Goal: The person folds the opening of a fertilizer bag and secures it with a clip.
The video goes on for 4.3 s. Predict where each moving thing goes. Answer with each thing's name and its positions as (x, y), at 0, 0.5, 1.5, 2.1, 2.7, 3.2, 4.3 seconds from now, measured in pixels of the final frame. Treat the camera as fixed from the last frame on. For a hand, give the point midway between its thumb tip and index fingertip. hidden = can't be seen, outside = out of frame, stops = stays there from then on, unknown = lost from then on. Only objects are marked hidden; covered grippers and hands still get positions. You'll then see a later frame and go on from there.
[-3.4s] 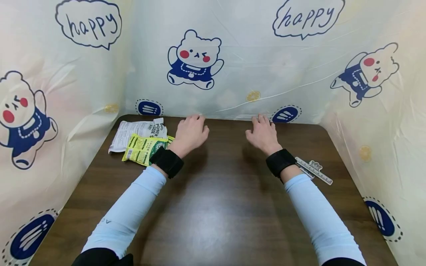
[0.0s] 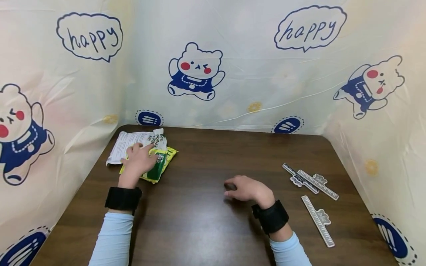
yellow and green fertilizer bag: (152, 167) (151, 165) (157, 174) (158, 176) (176, 183) (187, 187) (199, 187)
left hand: (149, 150) (144, 156) (148, 164) (143, 170) (154, 178) (163, 180) (176, 191)

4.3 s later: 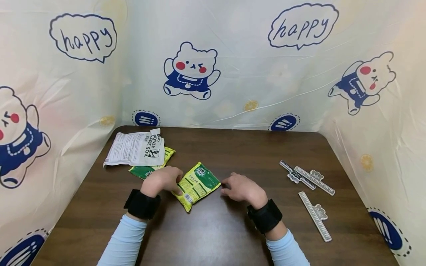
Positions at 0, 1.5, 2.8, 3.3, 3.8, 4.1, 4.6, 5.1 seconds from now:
yellow and green fertilizer bag: (196, 186) (217, 184) (224, 180) (225, 182) (227, 182) (225, 184) stops
left hand: (173, 191) (197, 197) (201, 189) (200, 183) (218, 187) (222, 194) (222, 190) (215, 186)
right hand: (215, 189) (220, 179) (228, 177) (236, 178) (234, 179) (229, 185) (220, 188) (227, 178)

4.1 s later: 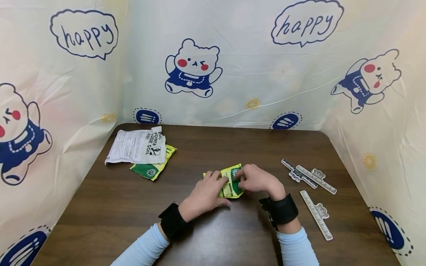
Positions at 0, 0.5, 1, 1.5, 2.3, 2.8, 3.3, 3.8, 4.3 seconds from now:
yellow and green fertilizer bag: (226, 183) (224, 183) (225, 181) (225, 177) (222, 172) stops
left hand: (224, 193) (223, 188) (216, 184) (217, 178) (210, 172) (207, 167) (206, 166) (206, 165) (208, 163)
right hand: (230, 184) (221, 186) (228, 177) (232, 172) (230, 171) (230, 168) stops

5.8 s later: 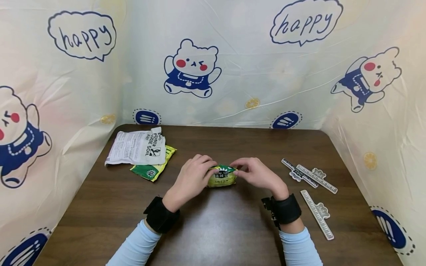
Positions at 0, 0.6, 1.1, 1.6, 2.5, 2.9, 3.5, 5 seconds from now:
left hand: (212, 169) (211, 171) (211, 173) (210, 174) (215, 174) (215, 174) (214, 173) (200, 178)
right hand: (226, 171) (226, 173) (227, 174) (228, 176) (227, 176) (225, 175) (223, 175) (217, 175)

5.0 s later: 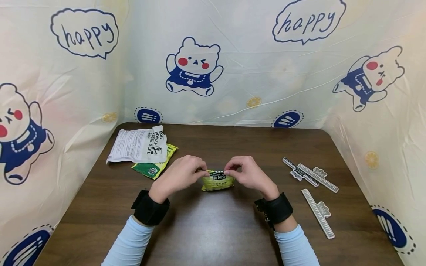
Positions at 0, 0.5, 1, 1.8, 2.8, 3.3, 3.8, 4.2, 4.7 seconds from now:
left hand: (201, 176) (196, 174) (213, 171) (217, 173) (217, 174) (216, 173) (215, 173) (208, 174) (201, 172)
right hand: (219, 174) (220, 173) (219, 173) (224, 173) (228, 174) (226, 173) (220, 173) stops

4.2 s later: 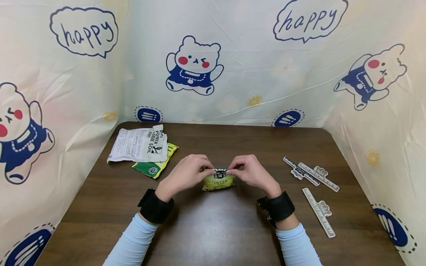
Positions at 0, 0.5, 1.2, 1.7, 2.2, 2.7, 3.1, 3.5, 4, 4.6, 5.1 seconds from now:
black and white sealing clip: (301, 171) (301, 171) (301, 171) (301, 171) (301, 171) (301, 171) (301, 171) (301, 171) (301, 171) (302, 172) (288, 169)
right hand: (221, 173) (222, 174) (222, 173) (221, 174) (224, 174) (223, 174) (223, 174) (228, 173) (255, 164) (274, 167) (264, 165)

